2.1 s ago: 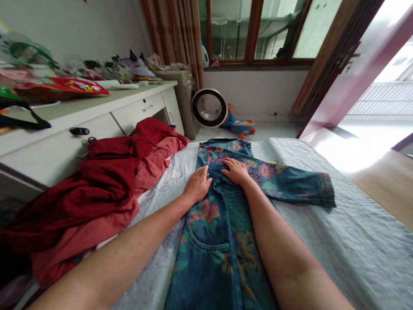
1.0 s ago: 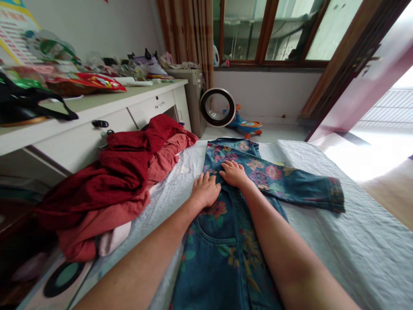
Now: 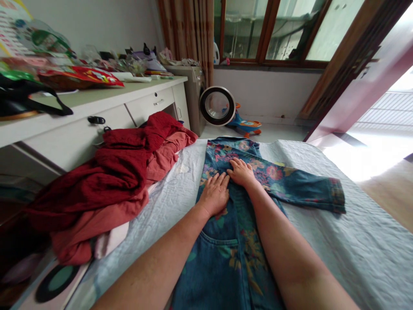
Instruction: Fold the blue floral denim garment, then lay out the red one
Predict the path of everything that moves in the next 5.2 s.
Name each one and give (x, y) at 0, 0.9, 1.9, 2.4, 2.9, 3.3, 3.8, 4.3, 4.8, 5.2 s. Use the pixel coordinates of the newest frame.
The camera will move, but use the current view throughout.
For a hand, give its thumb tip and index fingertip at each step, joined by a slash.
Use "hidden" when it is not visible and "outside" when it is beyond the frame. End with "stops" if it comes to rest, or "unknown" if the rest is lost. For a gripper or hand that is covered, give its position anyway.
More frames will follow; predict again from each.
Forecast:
blue floral denim garment: (236, 210) (237, 212) (242, 215) (245, 213) (241, 215) (239, 215) (239, 217) (238, 219) (239, 221) (238, 223)
left hand: (228, 189)/(229, 176) (237, 194)/(233, 178) (235, 193)/(232, 179) (235, 193)/(232, 179) (231, 189)/(232, 177) (224, 184)/(223, 173) (224, 189)/(221, 181) (218, 209)/(216, 196) (221, 238)/(214, 212) (222, 242)/(215, 215)
right hand: (228, 170)/(228, 162) (231, 166)/(232, 163) (244, 175)/(246, 168) (266, 184)/(267, 176) (243, 194)/(246, 181) stops

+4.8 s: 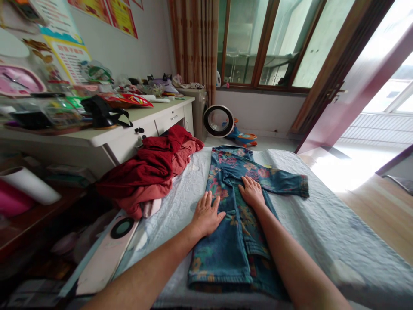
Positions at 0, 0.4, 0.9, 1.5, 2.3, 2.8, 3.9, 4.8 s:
left hand: (224, 213)/(219, 197) (225, 214)/(220, 198) (225, 214)/(220, 197) (229, 223)/(225, 204) (229, 223)/(223, 202) (227, 228)/(228, 209) (230, 250)/(227, 222) (226, 235)/(221, 213)
right hand: (239, 185)/(242, 177) (240, 186)/(240, 178) (238, 207)/(237, 195) (237, 207)/(237, 198) (233, 215)/(229, 202) (236, 213)/(231, 201) (234, 213)/(234, 197) (233, 225)/(230, 209)

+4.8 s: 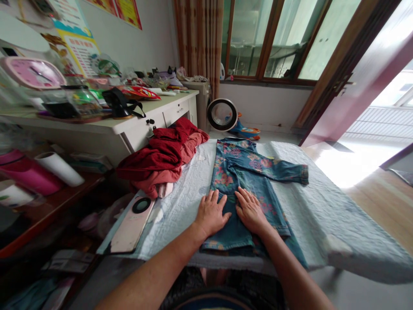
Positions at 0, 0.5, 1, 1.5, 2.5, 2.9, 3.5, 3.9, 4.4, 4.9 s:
left hand: (232, 214)/(226, 195) (229, 210)/(224, 191) (235, 220)/(234, 203) (232, 218)/(229, 198) (229, 226)/(228, 207) (226, 223)/(227, 206) (225, 224)/(227, 206) (229, 226)/(235, 219) (238, 225)/(236, 218) (238, 227)/(241, 213)
right hand: (238, 206)/(235, 193) (237, 207)/(237, 191) (240, 203)/(237, 199) (244, 210)/(237, 196) (243, 209)/(237, 196) (235, 212)/(233, 200) (234, 221)/(234, 206) (239, 223)/(238, 217) (241, 255)/(238, 215) (253, 243)/(239, 228)

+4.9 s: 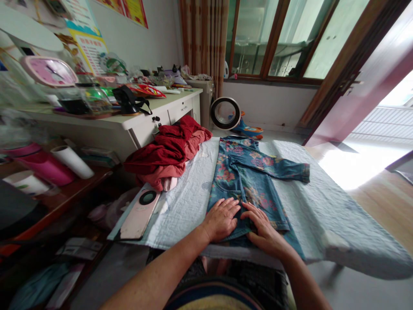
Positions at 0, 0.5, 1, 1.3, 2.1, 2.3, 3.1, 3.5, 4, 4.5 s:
left hand: (238, 221)/(242, 208) (244, 232)/(242, 207) (245, 236)/(242, 207) (246, 237)/(243, 207) (244, 239)/(241, 203) (244, 239)/(240, 202) (235, 214)/(235, 199) (228, 210)/(229, 197) (228, 210)/(226, 194) (228, 208)/(225, 191)
right hand: (252, 235)/(240, 221) (245, 234)/(246, 235) (246, 231)/(241, 211) (241, 232)/(239, 210) (243, 211)/(237, 200) (242, 213)/(237, 202) (239, 215)/(236, 202) (240, 211)/(237, 198) (235, 212)/(233, 200) (234, 212)/(232, 199)

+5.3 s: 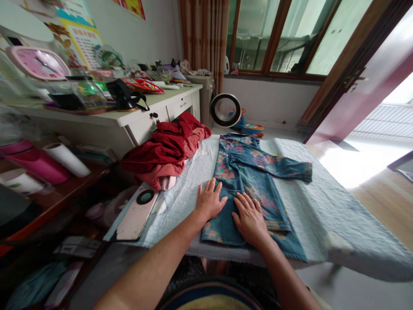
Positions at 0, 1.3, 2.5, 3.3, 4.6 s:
left hand: (225, 197)/(221, 183) (225, 220)/(224, 200) (230, 188)/(222, 175) (230, 202)/(223, 184) (230, 184)/(223, 172)

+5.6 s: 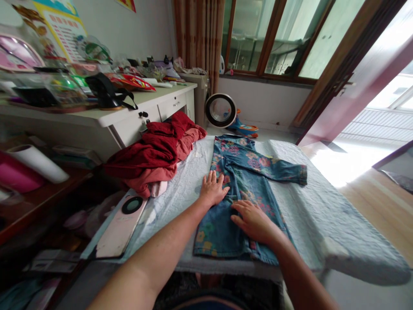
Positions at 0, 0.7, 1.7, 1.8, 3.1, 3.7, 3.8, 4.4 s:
left hand: (229, 188)/(222, 174) (228, 187)/(223, 174) (226, 166)/(231, 160) (226, 166)/(231, 160) (236, 172)/(237, 164) (236, 171)/(237, 164) stops
right hand: (231, 216)/(228, 210) (230, 169)/(231, 171) (240, 166)/(241, 161) (240, 166)/(240, 162) (244, 166)/(243, 156) (242, 168)/(238, 160) (243, 166)/(238, 159) (238, 168)/(236, 161)

